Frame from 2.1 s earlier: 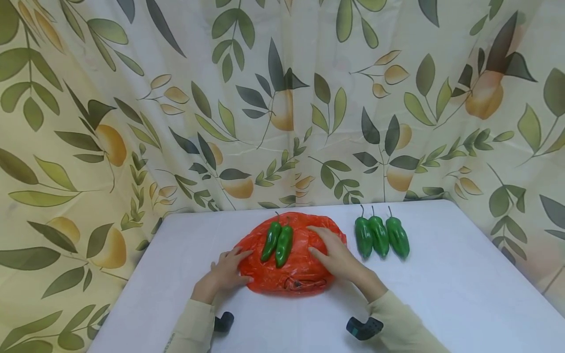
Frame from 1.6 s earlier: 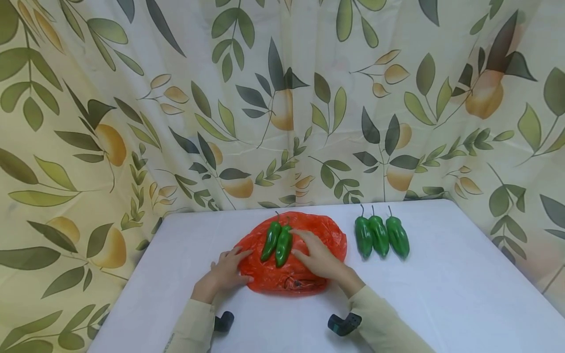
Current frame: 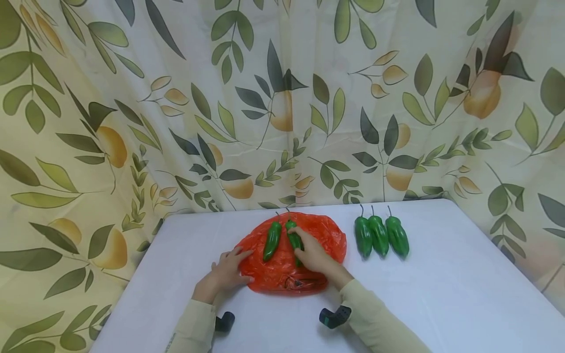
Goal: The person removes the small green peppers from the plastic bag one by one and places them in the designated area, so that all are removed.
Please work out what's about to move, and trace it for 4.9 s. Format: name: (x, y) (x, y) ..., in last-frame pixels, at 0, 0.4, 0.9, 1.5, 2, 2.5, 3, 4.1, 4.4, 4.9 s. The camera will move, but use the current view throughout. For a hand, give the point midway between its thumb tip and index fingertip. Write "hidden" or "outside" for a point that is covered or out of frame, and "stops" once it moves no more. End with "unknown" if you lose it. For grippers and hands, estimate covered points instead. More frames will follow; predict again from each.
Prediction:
small green pepper: (295, 241) (302, 241) (309, 242) (326, 241) (340, 237) (365, 223) (389, 219) (413, 227) (415, 232) (415, 236)
right hand: (301, 241) (308, 238) (316, 238) (333, 238) (347, 235) (372, 221) (397, 215) (423, 223) (425, 227) (425, 229)

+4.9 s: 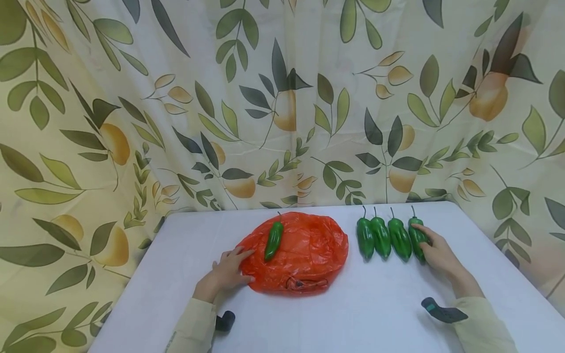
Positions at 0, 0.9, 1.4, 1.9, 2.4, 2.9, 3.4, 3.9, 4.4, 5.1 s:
right hand: (429, 232) (428, 230) (429, 230) (432, 224) (408, 221) (366, 225) (320, 233) (290, 241) (278, 241) (279, 245)

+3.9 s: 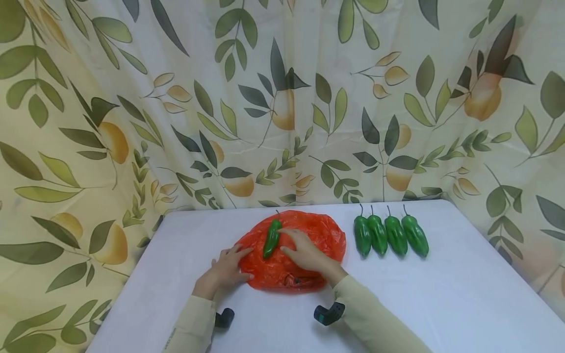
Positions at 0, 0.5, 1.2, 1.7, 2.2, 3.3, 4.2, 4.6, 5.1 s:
small green pepper: (273, 238) (272, 238) (273, 241) (282, 239) (303, 237) (361, 227) (404, 214) (420, 212) (423, 215)
right hand: (288, 238) (276, 239) (278, 243) (289, 242) (312, 240) (369, 229) (411, 213) (427, 211) (439, 213)

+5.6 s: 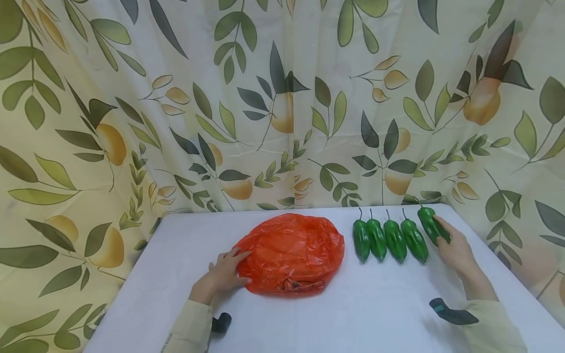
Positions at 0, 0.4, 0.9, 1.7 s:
small green pepper: (433, 226) (434, 231) (432, 237) hidden

